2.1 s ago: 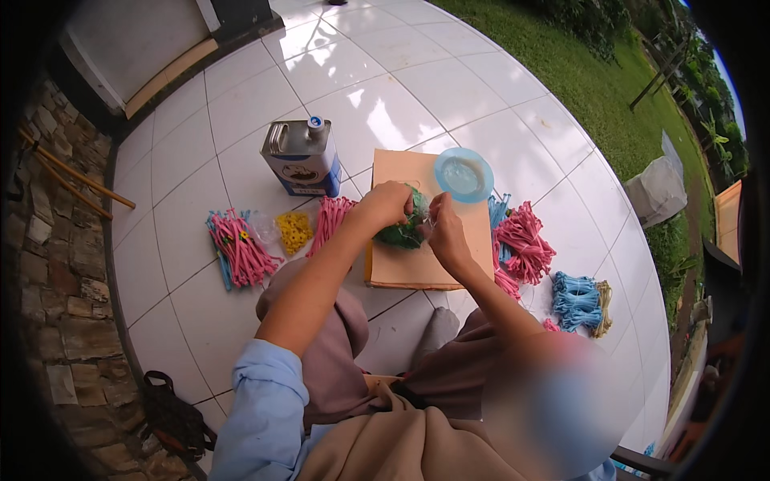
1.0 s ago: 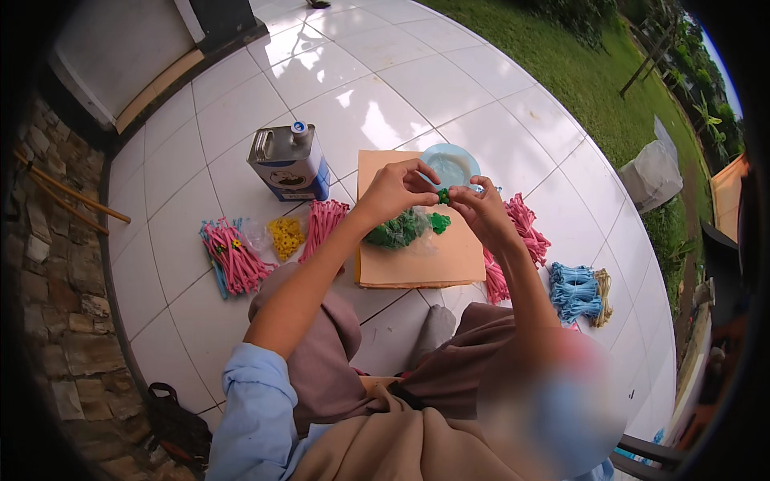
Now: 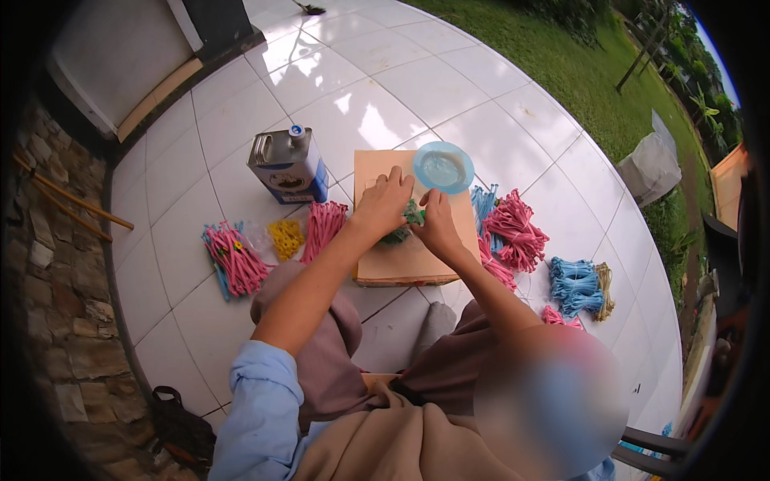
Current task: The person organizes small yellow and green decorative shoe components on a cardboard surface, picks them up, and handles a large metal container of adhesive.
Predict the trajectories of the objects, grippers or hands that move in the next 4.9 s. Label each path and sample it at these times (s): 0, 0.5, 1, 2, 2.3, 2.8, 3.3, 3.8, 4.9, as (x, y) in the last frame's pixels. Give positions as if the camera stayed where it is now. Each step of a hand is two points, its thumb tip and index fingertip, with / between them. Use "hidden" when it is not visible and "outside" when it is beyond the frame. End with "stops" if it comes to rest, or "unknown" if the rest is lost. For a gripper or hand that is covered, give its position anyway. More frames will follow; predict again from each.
clear bag of green pieces: (399, 226) (344, 205) (255, 258) (272, 264) stops
clear bag of yellow flowers: (285, 238) (285, 238) (285, 238) (281, 223) (258, 201) (372, 192) (390, 193) (386, 191) (375, 172)
left hand: (401, 215)/(406, 196) (333, 164)/(328, 156) (245, 243)/(245, 240) (288, 233)/(279, 217) (271, 196)/(260, 189) (366, 163)/(357, 162) (387, 181)/(379, 173) (376, 208)/(379, 180) (407, 198)/(396, 177)
right hand: (413, 222)/(423, 201) (364, 182)/(376, 155) (262, 234)/(268, 216) (284, 221)/(290, 208) (268, 182)/(273, 163) (414, 163)/(419, 149) (408, 175)/(416, 162) (401, 188)/(403, 169) (418, 189)/(447, 168)

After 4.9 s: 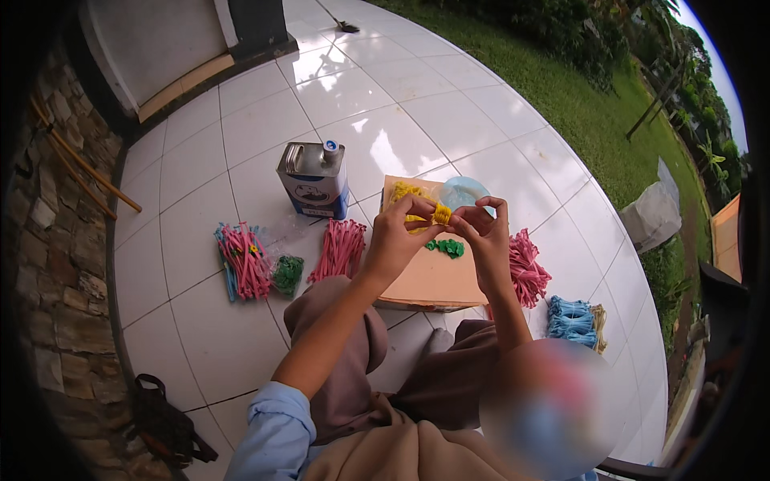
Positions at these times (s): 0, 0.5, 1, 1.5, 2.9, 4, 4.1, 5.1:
left hand: (440, 226)/(433, 206) (432, 233)/(430, 214) (431, 232)/(426, 218) (438, 232)/(438, 214) (435, 239)/(432, 223) (404, 228)/(404, 227) (404, 230)/(403, 231) (410, 252)/(405, 248)
right hand: (451, 220)/(478, 203) (447, 226)/(471, 207) (444, 230)/(467, 209) (443, 227)/(463, 203) (442, 229)/(456, 212) (441, 237)/(458, 227) (441, 238)/(458, 228) (434, 248)/(442, 235)

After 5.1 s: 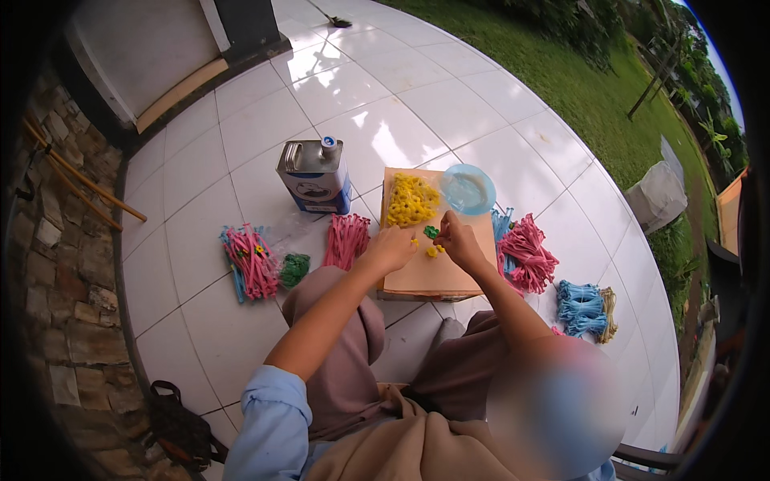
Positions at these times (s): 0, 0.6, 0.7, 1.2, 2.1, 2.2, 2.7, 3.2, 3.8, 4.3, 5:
left hand: (412, 243)/(407, 239) (413, 225)/(412, 225) (416, 222)/(415, 215) (426, 216)/(427, 207) (422, 237)/(419, 230) (423, 231)/(420, 225) (430, 223)/(428, 218) (422, 229)/(422, 224) (430, 215)/(429, 210) (429, 214)/(429, 206) (423, 226)/(419, 217)
right hand: (436, 238)/(444, 224) (428, 233)/(438, 218) (428, 225)/(441, 210) (430, 220)/(449, 200) (429, 237)/(441, 218) (425, 236)/(440, 217) (436, 224)/(453, 206) (443, 229)/(459, 210) (429, 221)/(445, 202) (442, 212)/(454, 201) (441, 231)/(451, 217)

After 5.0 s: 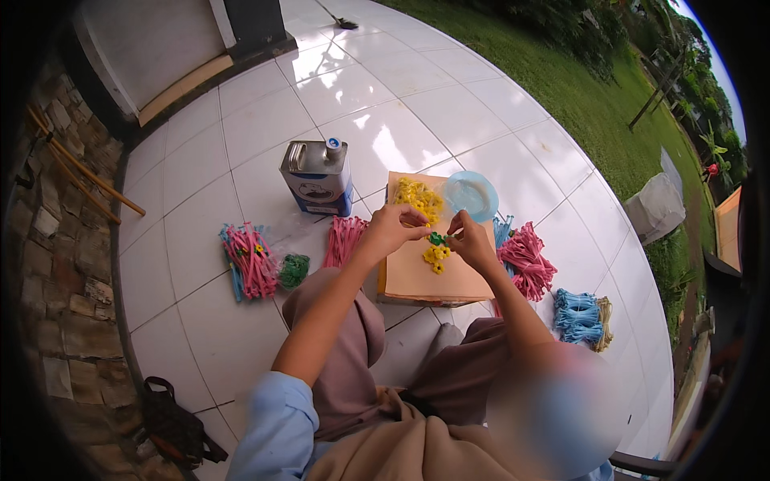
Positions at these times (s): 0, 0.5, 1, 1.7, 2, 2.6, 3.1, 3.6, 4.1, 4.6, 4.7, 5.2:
left hand: (427, 232)/(423, 222) (442, 225)/(441, 214) (428, 223)/(431, 214) (426, 230)/(423, 222) (437, 223)/(434, 220) (422, 221)/(419, 214) (428, 237)/(427, 230) (406, 211)/(414, 195) (447, 197)/(446, 188) (461, 196)/(456, 188) (443, 183)/(440, 176) (449, 199)/(447, 193)
right hand: (444, 237)/(454, 223) (447, 224)/(464, 211) (448, 220)/(465, 212) (441, 232)/(451, 219) (439, 227)/(454, 211) (441, 252)/(449, 234) (465, 213)/(464, 207) (441, 200)/(444, 187) (462, 191)/(475, 179) (475, 193)/(490, 185) (476, 196)/(491, 188) (461, 204)/(472, 195)

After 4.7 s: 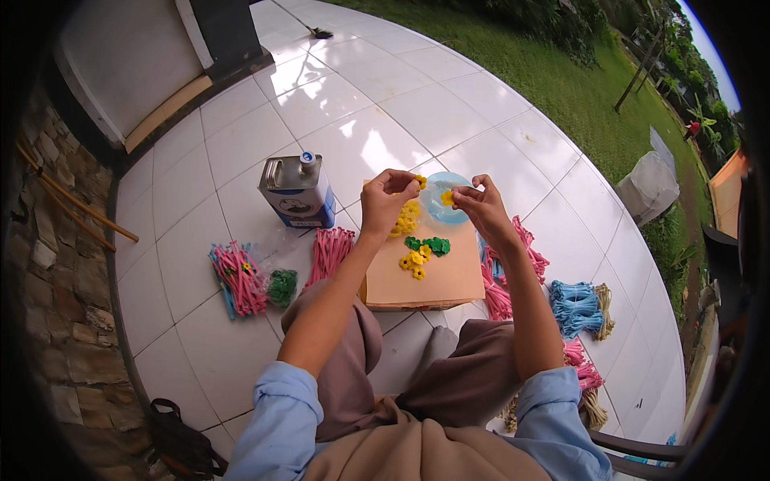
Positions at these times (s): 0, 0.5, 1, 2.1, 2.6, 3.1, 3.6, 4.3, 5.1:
clear bag of yellow flowers: (404, 216) (404, 216) (408, 212) (309, 223) (274, 243) (286, 252) stops
light blue plastic bowl: (448, 198) (448, 198) (448, 198) (448, 198) (448, 198) (448, 198) (448, 198) (450, 199) (447, 217)
thin wooden stick: hidden hidden hidden hidden hidden (399, 241) (407, 234) (417, 226) hidden
left hand: (418, 187)/(414, 180) (426, 202)/(424, 196) (400, 197)/(401, 192) (310, 187)/(305, 181) (275, 254)/(266, 249) (276, 239)/(259, 221) (424, 244)/(422, 237) (423, 239)/(419, 231) (418, 231)/(418, 225)
right hand: (454, 197)/(470, 187) (441, 206)/(451, 196) (434, 198)/(445, 189) (337, 192)/(343, 155) (287, 242)/(279, 227) (296, 247)/(286, 230) (446, 233)/(443, 226) (454, 230)/(443, 211) (462, 226)/(449, 214)

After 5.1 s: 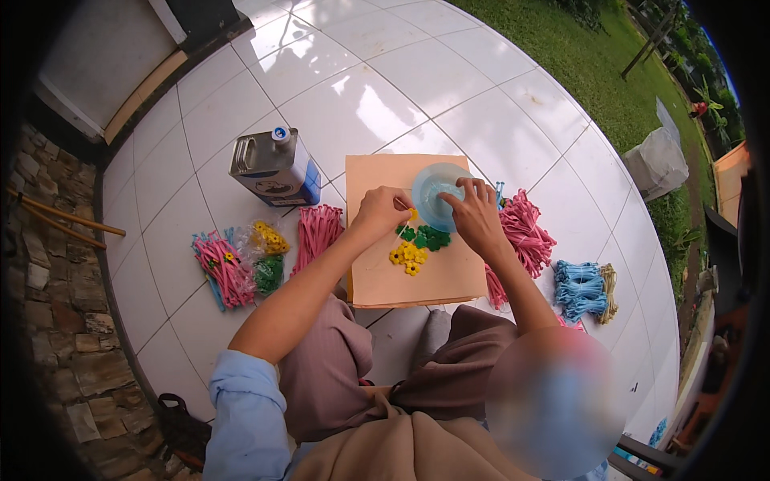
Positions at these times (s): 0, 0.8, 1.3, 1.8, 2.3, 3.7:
small yellow flower piece: (413, 214) (418, 180) (396, 208) stops
left hand: (411, 214)/(411, 206) (411, 182)/(403, 168) (395, 203)/(392, 195) (379, 193)/(371, 187) (369, 175)/(367, 171) (390, 217)/(387, 206)
right hand: (461, 207)/(447, 194) (450, 202)/(427, 185) (450, 206)/(441, 185) (438, 219)/(433, 202) (402, 194)/(406, 158) (419, 219)/(411, 198)

